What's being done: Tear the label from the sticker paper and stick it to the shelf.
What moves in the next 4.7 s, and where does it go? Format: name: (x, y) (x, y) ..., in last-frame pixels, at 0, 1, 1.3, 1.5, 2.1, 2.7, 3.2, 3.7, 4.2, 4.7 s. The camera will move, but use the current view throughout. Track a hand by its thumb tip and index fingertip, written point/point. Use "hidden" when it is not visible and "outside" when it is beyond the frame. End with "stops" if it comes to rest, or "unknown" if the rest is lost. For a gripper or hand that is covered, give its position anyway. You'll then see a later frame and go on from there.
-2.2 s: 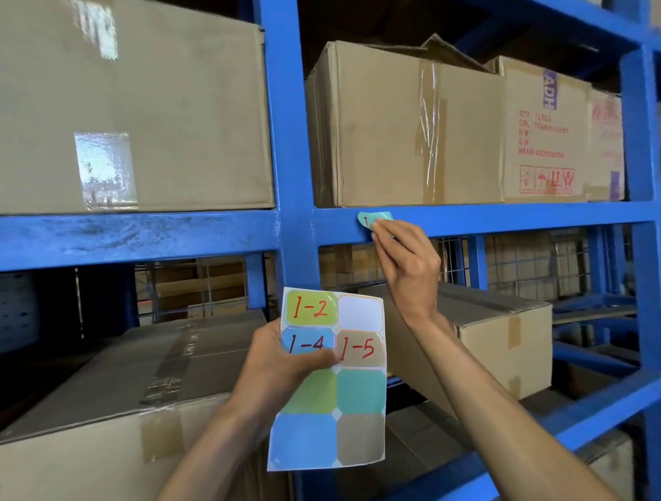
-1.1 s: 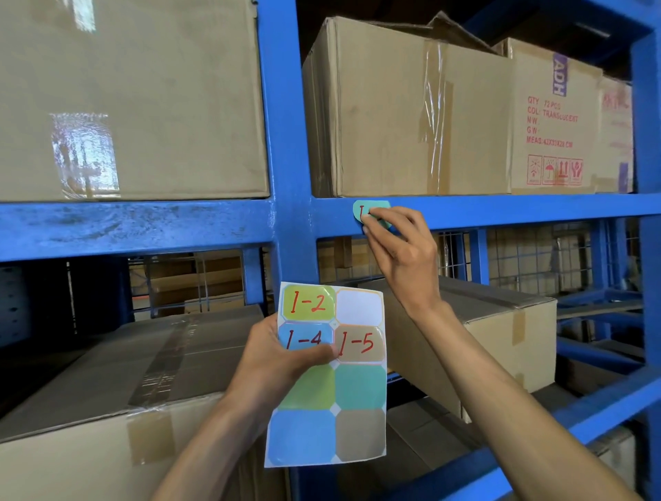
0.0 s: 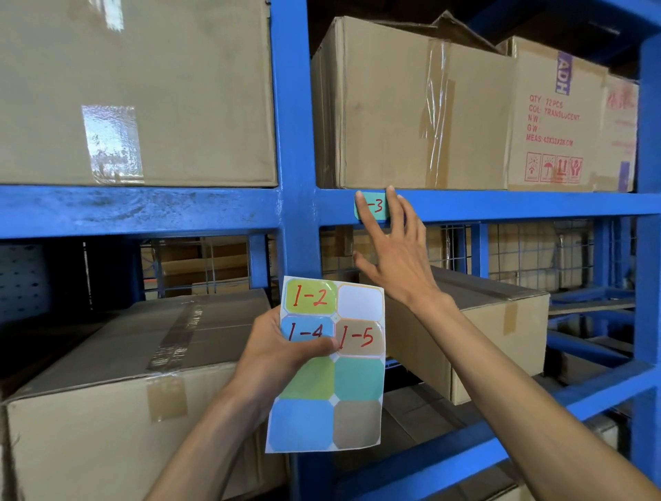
sticker sheet with colored labels: (330, 362) (324, 414) (341, 426) (346, 432) (339, 490) outside outside outside outside outside
brown label marked 1-5: (358, 337) (347, 379) (362, 390) (369, 398) (386, 459) outside outside stops
blue label marked 1-4: (308, 332) (291, 391) (307, 401) (315, 407) (314, 460) outside outside outside outside outside
green label marked 1-2: (311, 295) (287, 350) (303, 359) (313, 366) (315, 418) (289, 500) outside (290, 500) stops
left hand: (337, 342)/(325, 317) (321, 390)/(319, 367) (333, 399)/(332, 374) (338, 401)/(338, 381) (334, 451)/(329, 443) outside outside outside stops
right hand: (356, 251)/(365, 196) (354, 353)/(354, 323) (370, 392)/(368, 364) (380, 396)/(384, 382) (401, 461)/(405, 451) outside outside/(387, 498) outside/(386, 496) (381, 495)/(398, 488) outside/(405, 500)

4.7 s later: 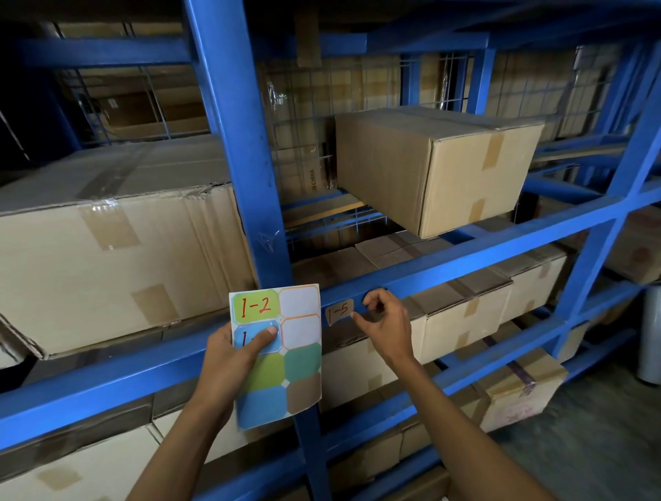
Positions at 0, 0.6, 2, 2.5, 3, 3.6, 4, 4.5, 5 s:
sticker sheet with colored labels: (279, 353) (268, 365) (46, 456) outside outside outside outside outside outside
blue label marked 1-4: (256, 337) (245, 348) (38, 443) outside outside (21, 441) (21, 431) (24, 428) (18, 430)
green label marked 1-2: (256, 306) (245, 316) (19, 401) outside outside outside outside outside outside
left hand: (273, 326)/(269, 322) (262, 339)/(257, 333) (3, 412)/(50, 418) outside outside outside outside outside outside
right hand: (352, 315)/(364, 306) (322, 320)/(358, 307) (31, 445)/(76, 398) outside outside (28, 438)/(37, 430) (24, 428)/(38, 420) (26, 425)/(42, 416) (18, 423)/(41, 417)

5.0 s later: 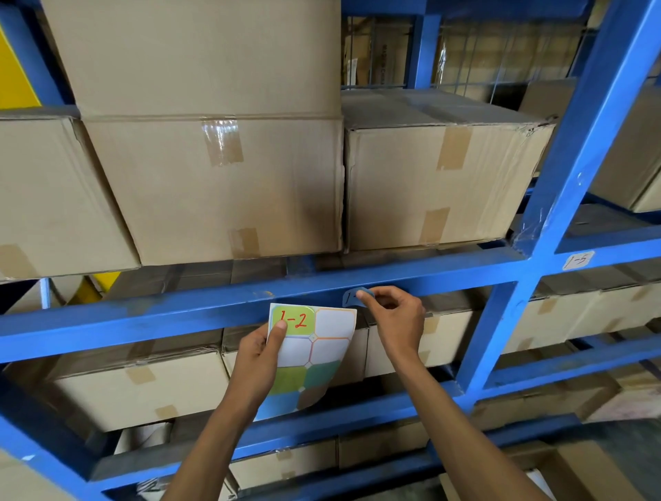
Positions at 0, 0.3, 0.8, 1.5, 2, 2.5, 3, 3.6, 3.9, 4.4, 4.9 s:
sticker sheet with colored labels: (306, 362) (303, 364) (300, 366) (293, 371) (280, 374) (296, 374) (322, 330) (378, 276) (404, 260) (388, 232) (365, 203)
green label marked 1-2: (293, 320) (291, 322) (289, 323) (279, 325) (264, 329) (282, 328) (317, 279) (370, 214) (385, 192) (389, 147) (401, 102)
left hand: (281, 320)/(303, 327) (279, 323)/(301, 330) (277, 324)/(299, 331) (268, 327)/(290, 335) (252, 331)/(274, 337) (269, 330)/(292, 339) (304, 279)/(326, 286) (361, 221)/(382, 227) (380, 213)/(397, 216) (370, 177)/(390, 176) (346, 134)/(369, 142)
right hand: (361, 291)/(368, 292) (359, 289)/(371, 291) (375, 287)/(389, 298) (350, 303)/(388, 294) (344, 290)/(390, 293) (349, 285)/(375, 304) (336, 289)/(348, 262) (390, 221)/(398, 215) (406, 196)/(415, 191) (404, 137)/(405, 116) (415, 95)/(414, 87)

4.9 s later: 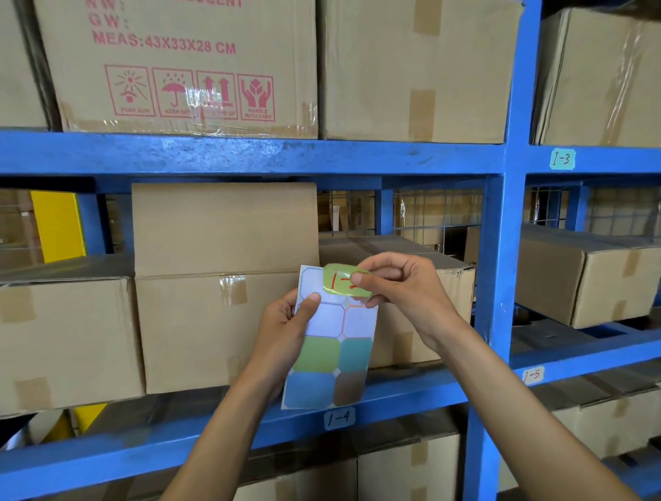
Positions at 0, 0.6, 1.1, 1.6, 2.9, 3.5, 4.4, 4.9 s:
sticker sheet with colored labels: (332, 339) (312, 278) (302, 269) (305, 271) (298, 281) (278, 293) (323, 288) (432, 319)
green label marked 1-2: (347, 280) (335, 170) (326, 157) stops
left hand: (317, 294)/(332, 298) (300, 235)/(310, 234) (290, 227)/(300, 227) (291, 230)/(303, 229) (284, 239)/(296, 238) (267, 251)/(279, 251) (305, 248)/(316, 247) (422, 288)/(418, 276)
right hand: (354, 277)/(354, 271) (340, 166)/(346, 165) (327, 151)/(333, 152) (323, 146)/(332, 151) (339, 167)/(361, 152) (301, 164)/(354, 154) (352, 190)/(362, 194) (461, 285)/(460, 285)

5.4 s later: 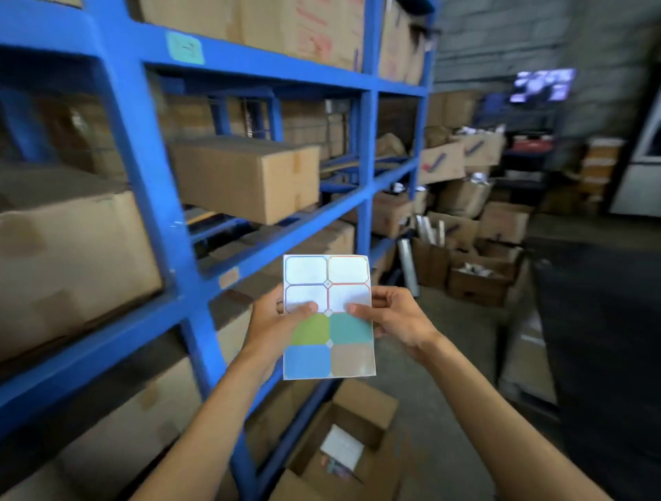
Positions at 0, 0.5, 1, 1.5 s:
sticker sheet with colored labels: (328, 315) (545, 435) outside outside
left hand: (315, 310)/(315, 292) (531, 444)/(524, 398) outside outside
right hand: (349, 310)/(346, 301) (580, 441)/(576, 434) outside unknown

